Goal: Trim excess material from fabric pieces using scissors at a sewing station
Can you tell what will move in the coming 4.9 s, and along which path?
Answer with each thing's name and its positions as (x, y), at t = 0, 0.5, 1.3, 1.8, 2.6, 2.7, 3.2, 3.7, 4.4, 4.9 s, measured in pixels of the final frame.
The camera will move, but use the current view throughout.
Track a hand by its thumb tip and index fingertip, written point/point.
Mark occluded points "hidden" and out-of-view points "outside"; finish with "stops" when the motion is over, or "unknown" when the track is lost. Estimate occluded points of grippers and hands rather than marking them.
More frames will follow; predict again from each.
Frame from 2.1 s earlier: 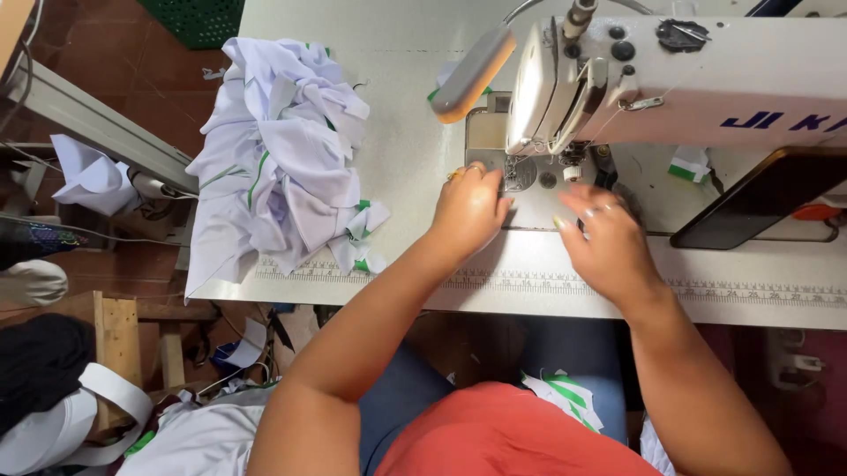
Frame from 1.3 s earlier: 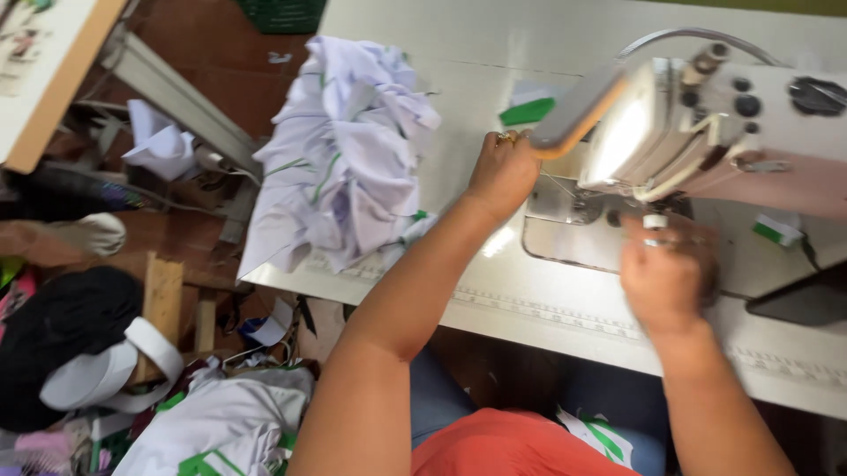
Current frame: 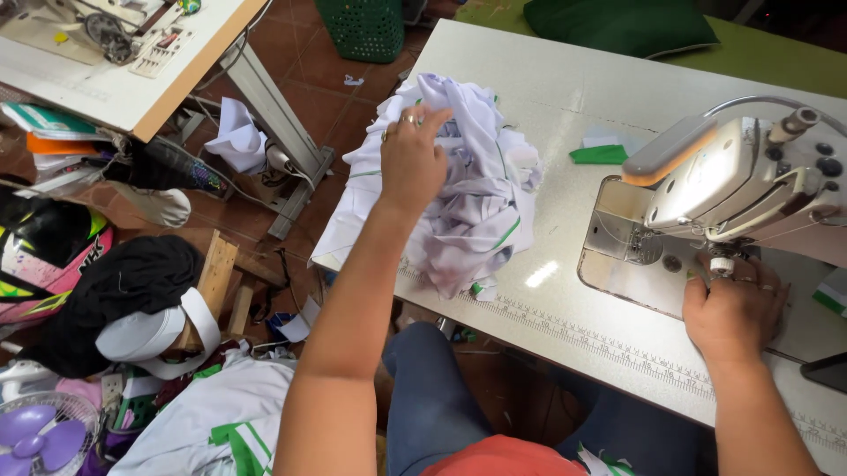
heap of white and green fabric pieces: (457, 178) (456, 194) (483, 155) (479, 158) (489, 171) (488, 171) (512, 174) (475, 120) stops
bundle of white green-trimmed fabric strips: hidden hidden hidden hidden (522, 258) (522, 258) (522, 258) (522, 258) (534, 250) (559, 277)
left hand: (439, 151)/(453, 116) (468, 103)/(483, 74) (445, 117)/(429, 79) (393, 107)/(379, 115) (409, 187)/(381, 166) (403, 187)/(383, 174) (540, 168)/(548, 129) (529, 141)/(522, 102) (610, 323)/(612, 315) (550, 223)/(557, 224)
right hand: (700, 283)/(701, 258) (705, 285)/(706, 259) (702, 284)/(714, 263) (699, 281)/(708, 259) (695, 282)/(703, 259) (695, 281)/(703, 259) (696, 280)/(701, 264) (696, 282)/(710, 262) (612, 348)/(629, 317) (763, 335)/(762, 323)

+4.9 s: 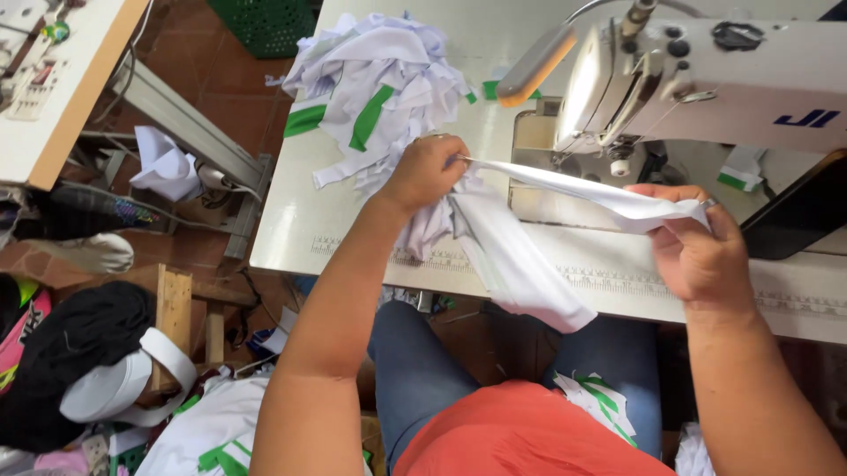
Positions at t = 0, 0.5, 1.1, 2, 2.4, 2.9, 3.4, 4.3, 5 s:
bundle of white green-trimmed fabric strips: (483, 212) (471, 212) (463, 223) (457, 237) (435, 216) (443, 219) (450, 222) stops
left hand: (463, 163)/(472, 162) (435, 165)/(417, 164) (486, 228)/(480, 196) (468, 241)/(481, 197) (428, 197)/(422, 169) (487, 226)/(458, 239) (482, 230)/(465, 232) (475, 224)/(461, 231) (500, 228)/(492, 219)
right hand: (664, 215)/(661, 205) (679, 225)/(676, 212) (574, 289)/(586, 274) (538, 311)/(535, 304) (554, 246)/(551, 242) (635, 236)/(640, 254) (609, 245)/(608, 229) (618, 217)/(625, 203) (645, 209)/(646, 185)

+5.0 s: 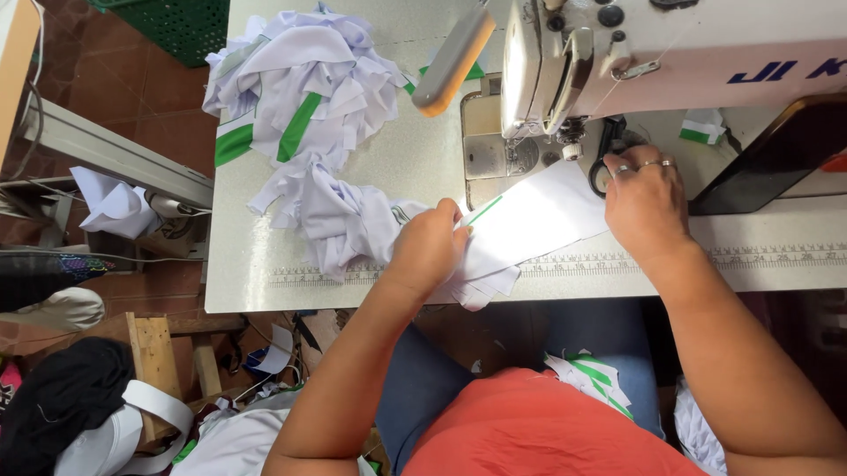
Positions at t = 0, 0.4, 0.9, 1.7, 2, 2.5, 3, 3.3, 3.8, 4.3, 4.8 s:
black metal scissors: (613, 132) (614, 135) (649, 323) (583, 299) (567, 277) (561, 264) (618, 228) (629, 251) (672, 256) (557, 180) (579, 204)
bundle of white green-trimmed fabric strips: (410, 231) (410, 231) (413, 234) (413, 231) (411, 232) (411, 236) (396, 234) (387, 225) (372, 227) (379, 229) (384, 224)
plain white fabric offcut: hidden hidden hidden hidden hidden hidden (581, 205) (576, 206) (613, 164) stops
left hand: (463, 233)/(454, 223) (512, 204)/(500, 173) (512, 256)/(499, 214) (515, 254)/(500, 210) (514, 255)/(500, 210) (516, 256)/(500, 210) (494, 216)/(493, 206) (488, 201)/(483, 205) (452, 215)/(460, 195) (527, 259)/(545, 248) (476, 248)/(443, 252)
right hand: (611, 183)/(609, 158) (619, 173)/(628, 129) (717, 376)/(676, 357) (594, 360)/(594, 333) (576, 332)/(574, 311) (572, 306)/(570, 308) (625, 275)/(625, 272) (644, 328)/(640, 304) (694, 330)/(694, 296) (529, 267)/(554, 193) (621, 249)/(609, 205)

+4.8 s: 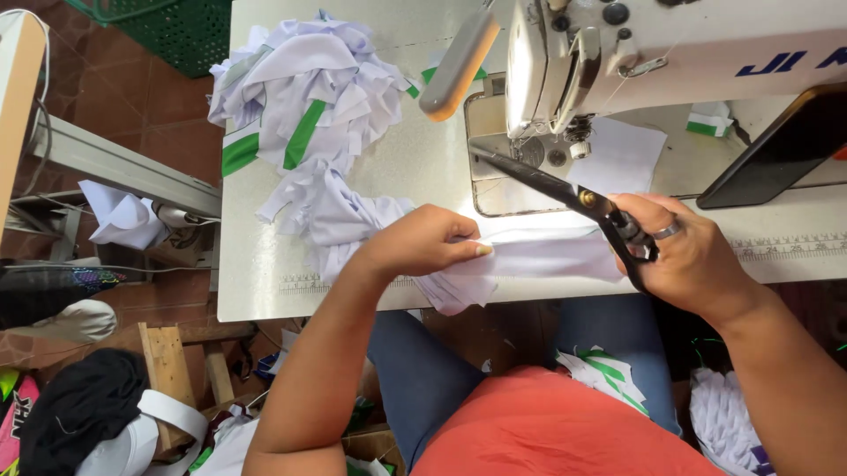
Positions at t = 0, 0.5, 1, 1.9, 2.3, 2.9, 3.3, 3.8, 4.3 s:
black metal scissors: (586, 198) (617, 337) (554, 293) (596, 265) (647, 221) (623, 172) stops
bundle of white green-trimmed fabric strips: (390, 225) (398, 225) (386, 225) (358, 224) (343, 222) (348, 217) (363, 225) (371, 218) (407, 239)
white offcut with green stripe: hidden hidden (577, 214) (577, 214) (619, 199) (636, 189) stops
left hand: (483, 246)/(450, 251) (489, 223)/(489, 209) (492, 234)/(512, 214) (290, 191)/(301, 168) (400, 231)/(426, 211) (429, 232)/(424, 226) (425, 262)/(425, 212) (435, 240)/(427, 239) (428, 235)/(420, 218)
right hand: (630, 242)/(617, 199) (694, 402)/(642, 375) (566, 362)/(557, 325) (627, 317)/(605, 309) (645, 295)/(679, 253) (518, 261)/(522, 230) (509, 249)/(503, 240) (536, 223)/(540, 213) (583, 201)/(574, 183)

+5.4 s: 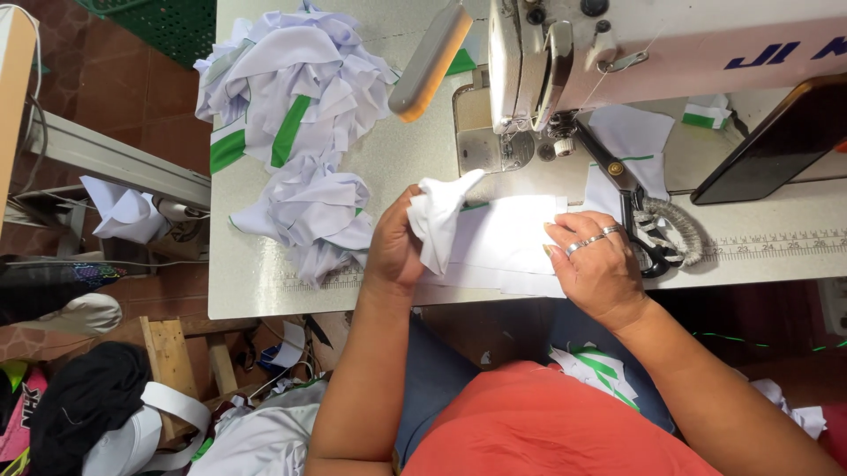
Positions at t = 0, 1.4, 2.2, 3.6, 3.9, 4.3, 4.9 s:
black metal scissors: (615, 169) (615, 169) (615, 169) (640, 198) (630, 181) stops
bundle of white green-trimmed fabric strips: (410, 231) (370, 235) (377, 250) (396, 254) stops
left hand: (428, 207)/(434, 192) (445, 246)/(428, 234) (444, 267)/(442, 263) (546, 239)/(544, 250) (546, 240)/(552, 236) (533, 228)/(536, 224) (564, 240)/(558, 241)
right hand: (549, 244)/(548, 228) (524, 226)/(529, 210) (567, 246)/(559, 208) (674, 277)/(675, 246) (666, 257)/(655, 244) (581, 244)/(581, 238) (585, 255)/(585, 238)

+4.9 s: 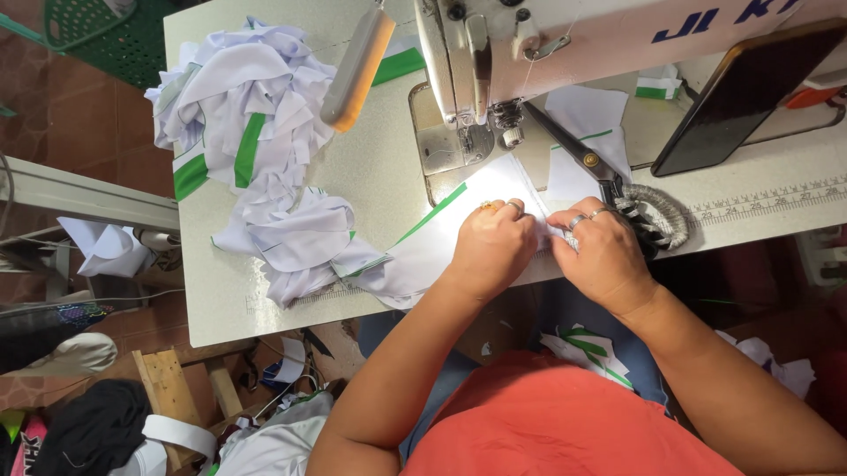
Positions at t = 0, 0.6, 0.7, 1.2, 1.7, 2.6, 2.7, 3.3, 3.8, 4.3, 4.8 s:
black metal scissors: (590, 160) (590, 160) (590, 160) (590, 160) (590, 160) (590, 160) (590, 160) (590, 160) (590, 160) (590, 157) (613, 179)
bundle of white green-trimmed fabric strips: (371, 258) (378, 241) (377, 244) (368, 240) (368, 240) (372, 239) (371, 238) (369, 253) (370, 255) (361, 260) (359, 263)
left hand: (530, 226)/(525, 228) (350, 230)/(352, 217) (339, 238)/(337, 224) (318, 242)/(318, 229) (321, 241)/(322, 234) (310, 239)/(314, 221) (307, 239)/(312, 218) (424, 228)/(416, 208) (481, 237)/(486, 208) (486, 250)/(487, 210) (478, 246)/(463, 201)
right hand: (555, 238)/(552, 222) (523, 205)/(531, 208) (517, 206)/(527, 211) (508, 192)/(515, 197) (516, 210)/(522, 217) (535, 201)/(516, 190) (529, 202)/(508, 187) (536, 201)/(525, 171) (542, 208)/(514, 201) (624, 225)/(619, 195) (672, 263)/(656, 207)

